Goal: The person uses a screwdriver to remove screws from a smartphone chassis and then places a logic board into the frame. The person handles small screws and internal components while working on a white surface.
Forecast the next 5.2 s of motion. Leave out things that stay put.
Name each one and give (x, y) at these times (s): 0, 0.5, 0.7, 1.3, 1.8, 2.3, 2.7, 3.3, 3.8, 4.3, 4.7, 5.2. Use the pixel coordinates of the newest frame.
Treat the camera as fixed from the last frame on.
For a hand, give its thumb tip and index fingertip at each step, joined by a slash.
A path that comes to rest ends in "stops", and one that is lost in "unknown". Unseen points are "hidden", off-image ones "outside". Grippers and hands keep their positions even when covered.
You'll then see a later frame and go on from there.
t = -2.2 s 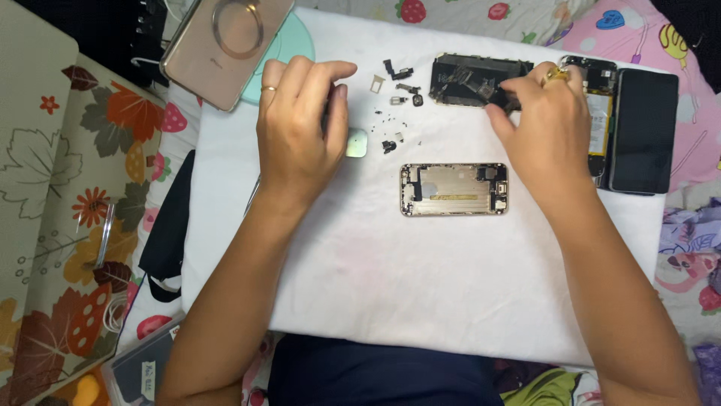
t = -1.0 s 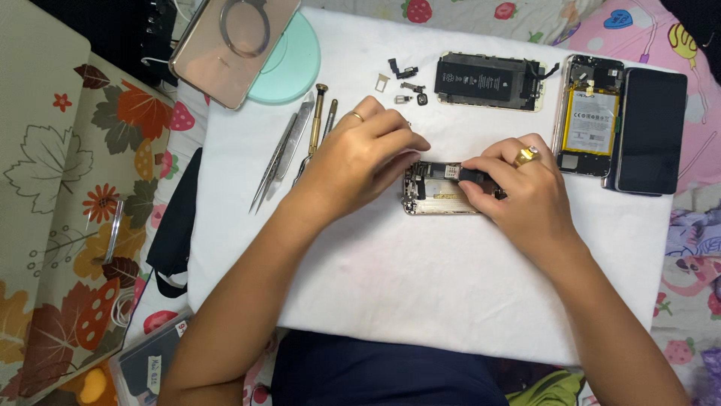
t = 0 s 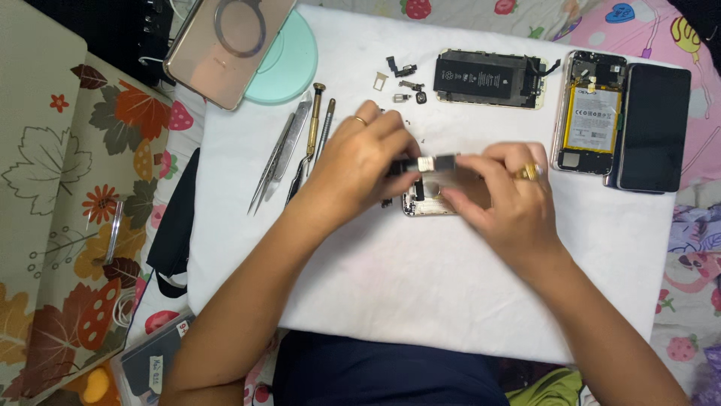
gold smartphone chassis: (448, 191) (458, 178) (458, 177) (459, 179) (462, 180) (463, 180) (465, 180) (457, 183) (460, 154) (464, 170) (461, 179) (459, 186)
black logic board: (422, 165) (401, 124) (403, 128) (421, 157) (443, 162) (451, 162) (454, 162) (454, 161) (464, 137) (480, 153) (477, 164) (478, 172)
left hand: (412, 176)/(409, 155) (396, 140)/(387, 123) (397, 143)/(390, 126) (409, 168)/(408, 148) (425, 169)/(424, 150) (438, 168)/(433, 150) (442, 168)/(441, 158) (428, 155)/(440, 157) (435, 140)/(427, 103) (429, 152)/(442, 115) (430, 140)/(443, 130) (435, 143)/(444, 136)
right hand: (445, 184)/(460, 159) (433, 201)/(423, 185) (422, 193)/(421, 182) (423, 185)/(425, 185) (426, 210)/(428, 193) (436, 201)/(430, 196) (436, 200)/(430, 196) (450, 206)/(462, 166) (448, 182)/(479, 131) (463, 165)/(478, 126) (463, 173)/(465, 146) (470, 172)/(464, 162)

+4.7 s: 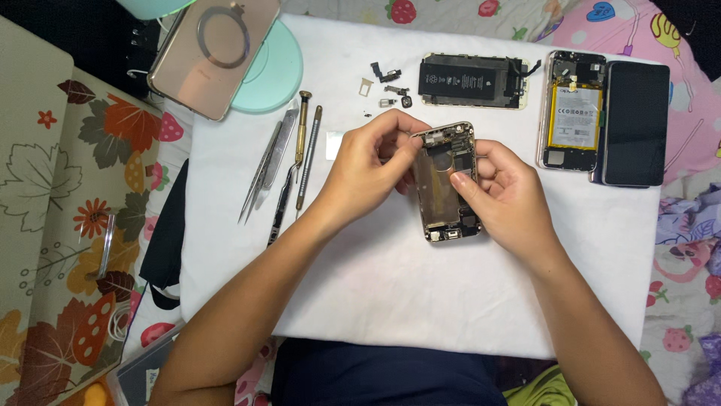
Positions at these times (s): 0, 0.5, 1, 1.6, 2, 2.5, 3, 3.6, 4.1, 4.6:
gold smartphone chassis: (447, 183) (446, 190) (444, 195) (443, 193) (443, 191) (438, 195) (440, 197) (443, 184) stops
black logic board: (463, 167) (465, 174) (462, 178) (462, 177) (463, 177) (456, 179) (458, 181) (463, 169) stops
left hand: (416, 145)/(428, 135) (420, 149)/(429, 141) (420, 151)/(431, 137) (426, 164)/(433, 135) (427, 157)/(435, 136) (421, 154)/(433, 141) (425, 162)/(437, 148) (425, 145)/(442, 127) (435, 151)/(449, 132) (432, 149)/(450, 132)
right hand: (451, 176)/(451, 150) (458, 175)/(451, 165) (451, 175)/(447, 169) (453, 179)/(448, 171) (454, 178)/(451, 173) (449, 181)/(448, 178) (446, 183)/(449, 184) (450, 167)/(457, 172) (453, 154)/(464, 161) (447, 156)/(461, 168)

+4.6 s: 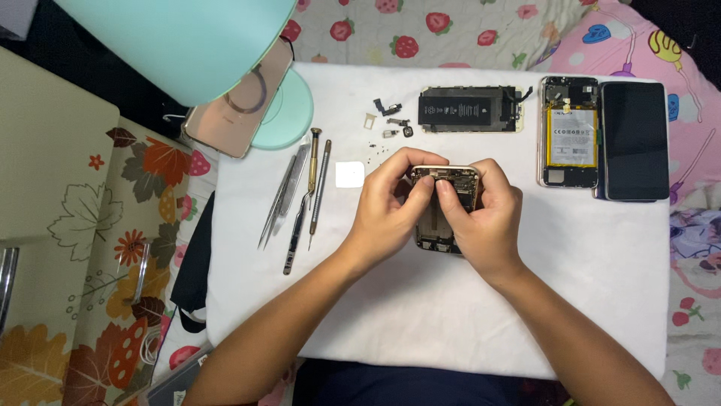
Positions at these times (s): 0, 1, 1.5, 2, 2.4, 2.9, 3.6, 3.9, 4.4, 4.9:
gold smartphone chassis: (444, 209) (443, 211) (445, 214) (441, 215) (443, 215) (444, 216) (446, 217) (445, 218) (451, 223) (453, 223)
black logic board: (465, 194) (465, 198) (467, 195) (465, 197) (466, 195) (467, 200) (469, 204) (468, 205) (479, 202) (482, 212)
left hand: (430, 176)/(444, 160) (426, 175)/(442, 165) (423, 173)/(444, 159) (424, 174)/(442, 163) (418, 172)/(445, 158) (426, 177)/(446, 163) (433, 180)/(450, 167) (429, 180)/(450, 172) (438, 186)/(455, 167) (439, 189)/(454, 170)
right hand: (447, 181)/(460, 192) (447, 183)/(462, 198) (450, 181)/(460, 192) (446, 183)/(458, 193) (450, 183)/(459, 193) (450, 184)/(462, 198) (452, 187)/(464, 203) (449, 188)/(462, 203) (464, 183)/(470, 199) (469, 189)/(465, 197)

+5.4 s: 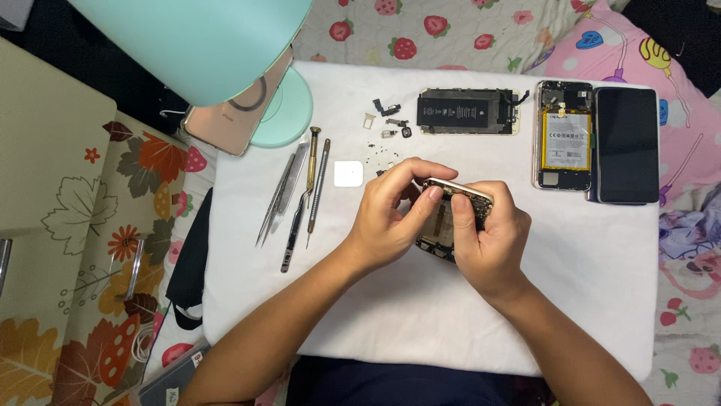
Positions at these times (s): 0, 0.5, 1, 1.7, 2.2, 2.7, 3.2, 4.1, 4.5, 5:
gold smartphone chassis: (449, 222) (448, 222) (448, 224) (445, 222) (437, 211) (431, 214) (427, 196) (433, 200) (438, 219) (441, 219)
black logic board: (479, 211) (477, 211) (477, 208) (472, 208) (453, 195) (441, 196) (436, 181) (438, 183) (434, 199) (426, 187)
left hand: (438, 186)/(452, 172) (437, 186)/(450, 175) (436, 187)/(451, 175) (435, 186)/(446, 177) (416, 173)/(422, 157) (415, 167)/(417, 153) (402, 157)/(404, 140) (424, 184)/(435, 166) (424, 203)/(420, 189) (423, 195)/(432, 176)
right hand: (465, 189)/(462, 198) (461, 191)/(461, 200) (465, 189)/(463, 199) (457, 190)/(459, 201) (449, 187)/(458, 207) (454, 192)/(429, 182) (451, 215)/(431, 187) (469, 205)/(446, 182) (475, 204)/(441, 187) (475, 199)/(446, 189)

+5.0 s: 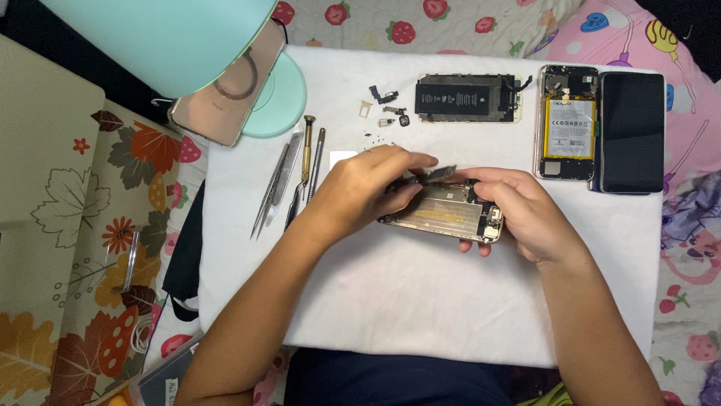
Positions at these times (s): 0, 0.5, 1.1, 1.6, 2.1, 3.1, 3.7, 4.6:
black logic board: (424, 177) (418, 171) (422, 174) (431, 182) (436, 186) (439, 185) (439, 184) (436, 200)
left hand: (421, 186)/(431, 166) (415, 176)/(423, 153) (420, 182)/(420, 167) (426, 188)/(424, 184) (421, 186)/(421, 185) (427, 195)/(429, 182) (429, 191)/(432, 182) (428, 202)/(425, 207)
right hand: (474, 190)/(445, 179) (476, 193)/(443, 173) (477, 192)/(445, 171) (478, 191)/(445, 173) (476, 192)/(446, 175) (475, 197)/(458, 167) (457, 202)/(456, 170) (472, 188)/(461, 183)

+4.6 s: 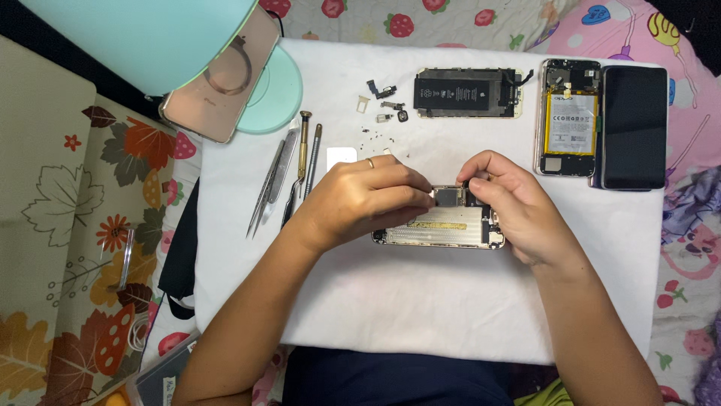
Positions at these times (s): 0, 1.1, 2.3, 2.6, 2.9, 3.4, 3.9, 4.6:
gold smartphone chassis: (439, 218) (437, 209) (436, 190) (432, 203) (434, 187) (430, 191) (421, 200) (426, 206)
black logic board: (435, 197) (432, 188) (443, 173) (441, 183) (445, 168) (446, 175) (435, 181) (441, 188)
left hand: (427, 200)/(424, 205) (423, 188)/(417, 197) (419, 173)/(417, 140) (426, 191)/(426, 152) (413, 167)/(421, 138) (414, 162)/(420, 141) (430, 172)/(425, 153) (432, 180)/(429, 147)
right hand: (472, 185)/(460, 180) (454, 200)/(453, 172) (454, 193)/(451, 159) (436, 190)/(429, 180) (445, 175)/(439, 171) (440, 177)/(436, 184) (432, 189)/(430, 197) (436, 190)/(426, 196)

